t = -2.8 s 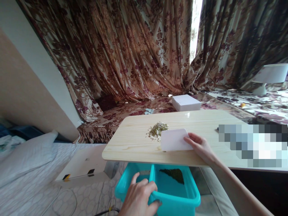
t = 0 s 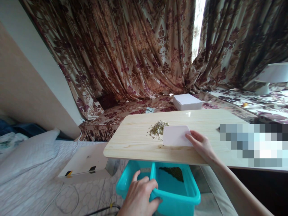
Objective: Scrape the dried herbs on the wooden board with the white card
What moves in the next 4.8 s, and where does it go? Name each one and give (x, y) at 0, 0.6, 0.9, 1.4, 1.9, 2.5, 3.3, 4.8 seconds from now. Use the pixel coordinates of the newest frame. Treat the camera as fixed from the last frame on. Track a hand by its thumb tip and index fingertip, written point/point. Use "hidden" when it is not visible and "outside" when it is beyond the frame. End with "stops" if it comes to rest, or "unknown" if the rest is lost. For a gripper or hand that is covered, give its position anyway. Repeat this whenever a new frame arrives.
teal two-compartment plastic bin: (158, 187) (158, 185) (158, 185) (158, 185) (158, 185) (157, 185) (157, 184) (169, 183)
left hand: (156, 198)/(158, 194) (156, 198)/(157, 192) (156, 199)/(157, 193) (156, 198)/(158, 192) (156, 198)/(157, 192) (156, 199)/(157, 193) (155, 199)/(157, 192) (171, 201)/(167, 193)

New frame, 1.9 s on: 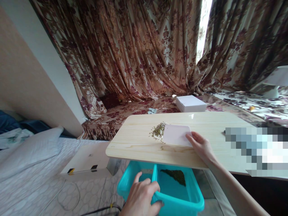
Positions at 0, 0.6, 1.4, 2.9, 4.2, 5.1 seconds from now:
white plastic scraper card: (177, 135) (179, 136) (177, 136) (184, 135) (176, 144) (184, 134)
teal two-compartment plastic bin: (160, 188) (159, 188) (159, 187) (172, 187) (179, 190) (174, 191)
left hand: (158, 201)/(159, 195) (157, 202)/(159, 195) (157, 202)/(159, 195) (174, 206)/(169, 197) (182, 204)/(178, 197) (178, 213)/(172, 199)
right hand: (185, 134)/(185, 134) (187, 134)/(187, 135) (185, 135)/(184, 134) (192, 135)/(193, 134) (186, 145)/(183, 143) (191, 135)/(191, 134)

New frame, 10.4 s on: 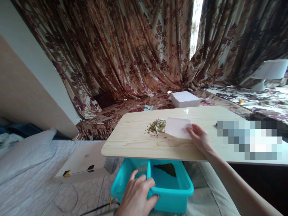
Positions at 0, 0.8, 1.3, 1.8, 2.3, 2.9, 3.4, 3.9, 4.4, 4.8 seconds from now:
white plastic scraper card: (179, 128) (176, 128) (178, 129) (178, 130) (176, 129) (182, 132) (178, 142) (171, 132) (179, 139) (168, 127)
teal two-compartment plastic bin: (152, 184) (152, 183) (152, 184) (152, 184) (152, 185) (152, 185) (152, 184) (150, 183) (153, 184) (160, 185)
right hand: (185, 128)/(186, 126) (184, 127)/(183, 125) (186, 128)/(186, 126) (186, 128)/(186, 127) (183, 128)/(183, 127) (190, 131)/(190, 130) (187, 140)/(186, 138) (179, 129)/(179, 129) (188, 138)/(188, 137) (175, 125)/(175, 124)

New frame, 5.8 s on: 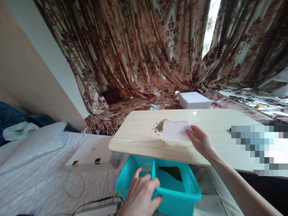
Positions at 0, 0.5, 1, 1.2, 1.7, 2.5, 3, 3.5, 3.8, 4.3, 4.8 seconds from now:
white plastic scraper card: (176, 130) (177, 134) (173, 141) (166, 133) (157, 137) (196, 130) (189, 132) (185, 135) (185, 140) (181, 137) (173, 149)
teal two-compartment plastic bin: (158, 184) (152, 182) (149, 182) (143, 181) (136, 180) (180, 188) stops
left hand: (159, 194)/(158, 193) (154, 190)/(154, 189) (150, 189)/(149, 187) (145, 186)/(144, 185) (139, 186)/(137, 185) (183, 202)/(179, 194) (183, 201)/(179, 194) (182, 201)/(179, 194) (185, 201)/(179, 194) (184, 202)/(178, 193) (182, 201)/(176, 193)
right hand: (185, 130)/(184, 128) (185, 133)/(185, 132) (182, 137)/(181, 137) (173, 132)/(173, 132) (163, 135)/(163, 135) (206, 131)/(207, 130) (197, 134)/(199, 132) (193, 137)/(195, 136) (194, 144)/(195, 141) (188, 140)/(190, 138) (182, 149)/(183, 148)

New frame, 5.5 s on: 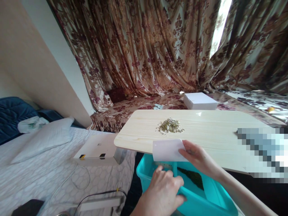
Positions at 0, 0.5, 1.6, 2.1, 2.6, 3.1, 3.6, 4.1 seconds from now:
white plastic scraper card: (169, 151) (196, 126) (196, 133) (195, 133) (188, 132) (189, 134) (185, 142) (203, 131)
teal two-compartment plastic bin: (183, 185) (168, 183) (166, 182) (165, 181) (164, 180) (160, 178) (159, 179) (167, 182)
left hand: (185, 198)/(179, 190) (168, 194)/(166, 191) (166, 191)/(167, 187) (165, 191)/(165, 187) (163, 187)/(163, 185) (160, 186)/(160, 182) (160, 185)/(161, 182) (169, 192)/(168, 187)
right hand: (180, 147)/(182, 149) (204, 127)/(204, 125) (207, 134)/(206, 133) (207, 135)/(206, 135) (199, 133)/(198, 133) (200, 134)/(199, 136) (196, 143)/(195, 144) (213, 133)/(212, 131)

